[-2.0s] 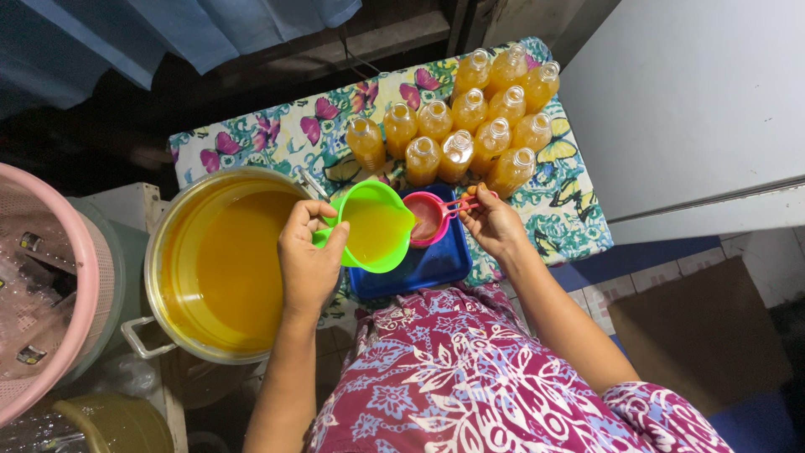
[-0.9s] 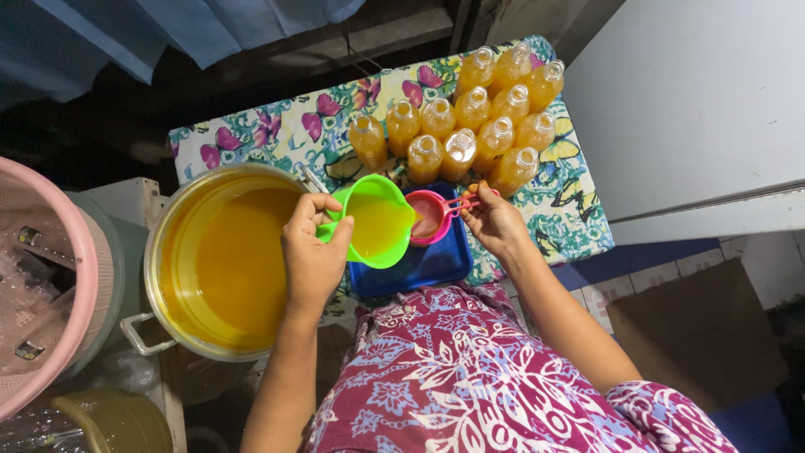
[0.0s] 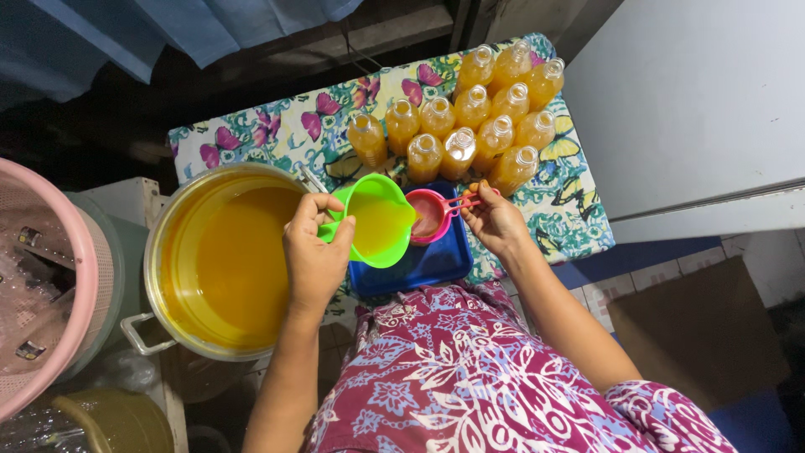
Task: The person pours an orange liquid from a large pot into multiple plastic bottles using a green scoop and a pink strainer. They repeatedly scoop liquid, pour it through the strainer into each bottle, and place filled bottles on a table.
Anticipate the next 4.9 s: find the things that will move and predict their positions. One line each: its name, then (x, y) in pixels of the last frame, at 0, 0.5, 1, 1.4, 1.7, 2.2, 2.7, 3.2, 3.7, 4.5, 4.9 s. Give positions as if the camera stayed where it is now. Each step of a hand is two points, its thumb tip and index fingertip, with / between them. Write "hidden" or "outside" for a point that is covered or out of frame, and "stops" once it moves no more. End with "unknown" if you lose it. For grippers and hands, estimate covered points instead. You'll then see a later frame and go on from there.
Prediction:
green plastic scoop: (376, 221) (377, 221) (376, 221) (377, 220) (376, 221) (379, 222) (379, 222) (380, 222) (381, 217) (358, 215) (365, 214)
small pink-red strainer: (426, 215) (426, 215) (426, 215) (426, 215) (426, 216) (426, 215) (427, 215) (426, 214) (429, 214) (438, 200) (474, 227)
pink plastic funnel: (429, 225) (429, 225) (429, 225) (429, 225) (429, 225) (429, 225) (429, 225) (429, 225) (429, 225) (440, 207) (478, 234)
left hand: (351, 217)/(340, 210) (352, 218)/(340, 209) (353, 217)/(341, 209) (353, 217)/(342, 209) (353, 216)/(343, 210) (356, 217)/(346, 210) (358, 217)/(346, 210) (358, 217)/(347, 210) (351, 215)/(339, 206) (323, 222)/(307, 217) (329, 223)/(313, 218)
right hand: (485, 182)/(474, 188) (485, 182)/(474, 188) (486, 183)/(474, 188) (486, 183)/(474, 188) (485, 181)/(474, 186) (485, 179)/(474, 184) (485, 179)/(473, 185) (484, 180)/(472, 186) (484, 181)/(472, 186) (463, 196)/(464, 200) (493, 220)/(492, 218)

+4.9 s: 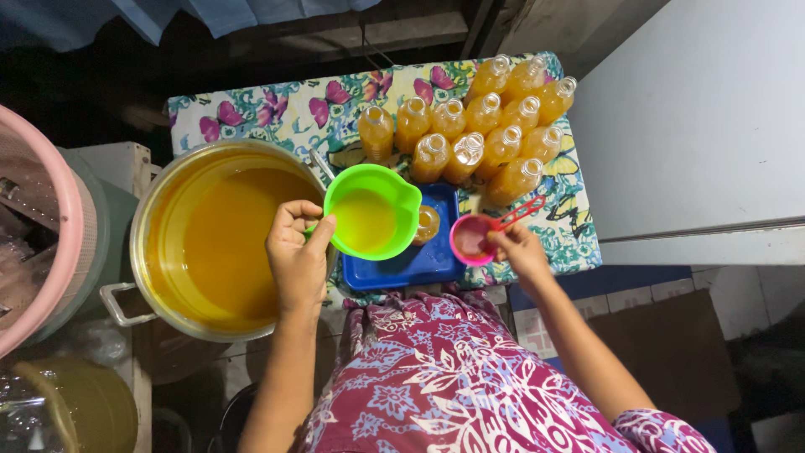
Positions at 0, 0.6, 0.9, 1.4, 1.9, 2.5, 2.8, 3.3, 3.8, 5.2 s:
green plastic scoop: (370, 211) (359, 210) (358, 211) (369, 204) (396, 186) (402, 185) (410, 187) (451, 221) (464, 208) (460, 173)
small pink-red strainer: (475, 238) (427, 251) (427, 251) (427, 251) hidden hidden hidden hidden (406, 237) (402, 211)
pink plastic funnel: (473, 244) (424, 256) stops
plastic bottle of orange liquid: (425, 225) (425, 225) (413, 222) (434, 177) (462, 56) (459, 82) stops
left hand: (333, 217)/(317, 210) (315, 222)/(299, 214) (314, 220)/(298, 213) (326, 221)/(313, 215) (357, 213)/(347, 209) (364, 217)/(355, 213) (377, 213)/(370, 211) (428, 209)/(423, 212) (423, 249)/(408, 234) (441, 177)/(434, 157)
right hand: (488, 232)/(488, 229) (447, 240)/(470, 209) (409, 234)/(410, 213) (438, 164)/(441, 150) (455, 39)/(468, 23) (446, 70)/(460, 47) (445, 130)/(448, 110) (471, 221)/(474, 212) (487, 214)/(488, 212) (515, 169)/(523, 155)

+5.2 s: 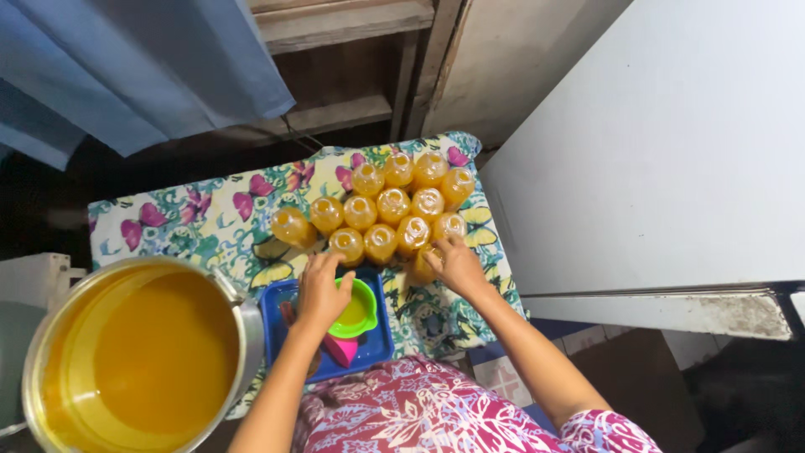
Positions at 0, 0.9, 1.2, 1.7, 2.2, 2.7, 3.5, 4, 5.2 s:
plastic bottle of orange liquid: (346, 245) (346, 245) (346, 245) (346, 245) (346, 245) (346, 245) (346, 245) (346, 247) (395, 237)
plastic bottle of orange liquid: (380, 243) (380, 243) (380, 243) (380, 243) (380, 243) (380, 243) (380, 243) (380, 243) (423, 236)
plastic bottle of orange liquid: (413, 235) (413, 235) (413, 235) (413, 235) (413, 235) (409, 236) (449, 238) hidden (450, 228)
plastic bottle of orange liquid: (448, 229) (488, 221) (477, 211) (467, 203) stops
plastic bottle of orange liquid: (426, 263) (449, 229) (449, 229) (449, 229) (449, 229) (450, 231) (487, 234) stops
plastic bottle of orange liquid: (457, 186) (459, 184) (461, 179) (457, 168) stops
left hand: (351, 276)/(342, 258) (445, 188)/(453, 175) (471, 178)/(472, 177) (471, 166)/(473, 159) (474, 168)/(470, 148) (421, 243)/(422, 228) (469, 241)/(464, 225) (365, 248)/(362, 224) (397, 241)/(392, 221)
right hand: (428, 256)/(436, 241) (493, 218)/(498, 203) (482, 213)/(485, 197) (467, 208)/(472, 190) (464, 204)/(474, 181) (447, 240)/(451, 218) (489, 239)/(494, 220) (428, 243)/(427, 219) (414, 236)/(413, 215)

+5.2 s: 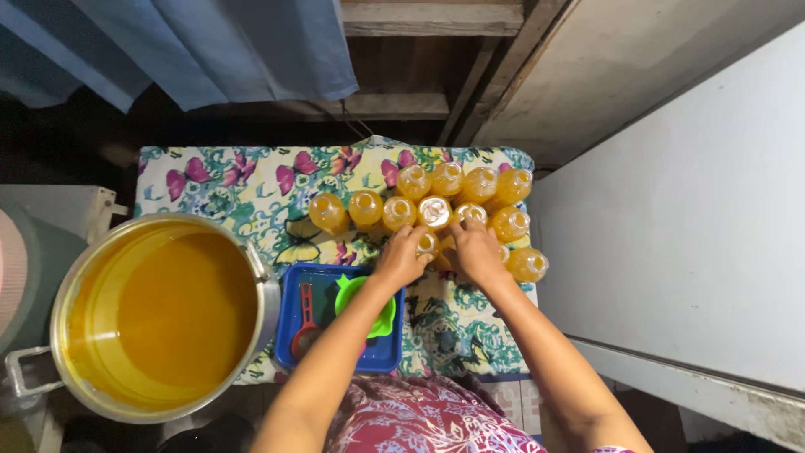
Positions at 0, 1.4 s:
plastic bottle of orange liquid: (330, 213) (379, 272)
plastic bottle of orange liquid: (366, 209) (433, 297)
left hand: (425, 251)/(424, 229) (383, 280)/(385, 266)
right hand: (444, 249)/(447, 228) (442, 302)/(451, 285)

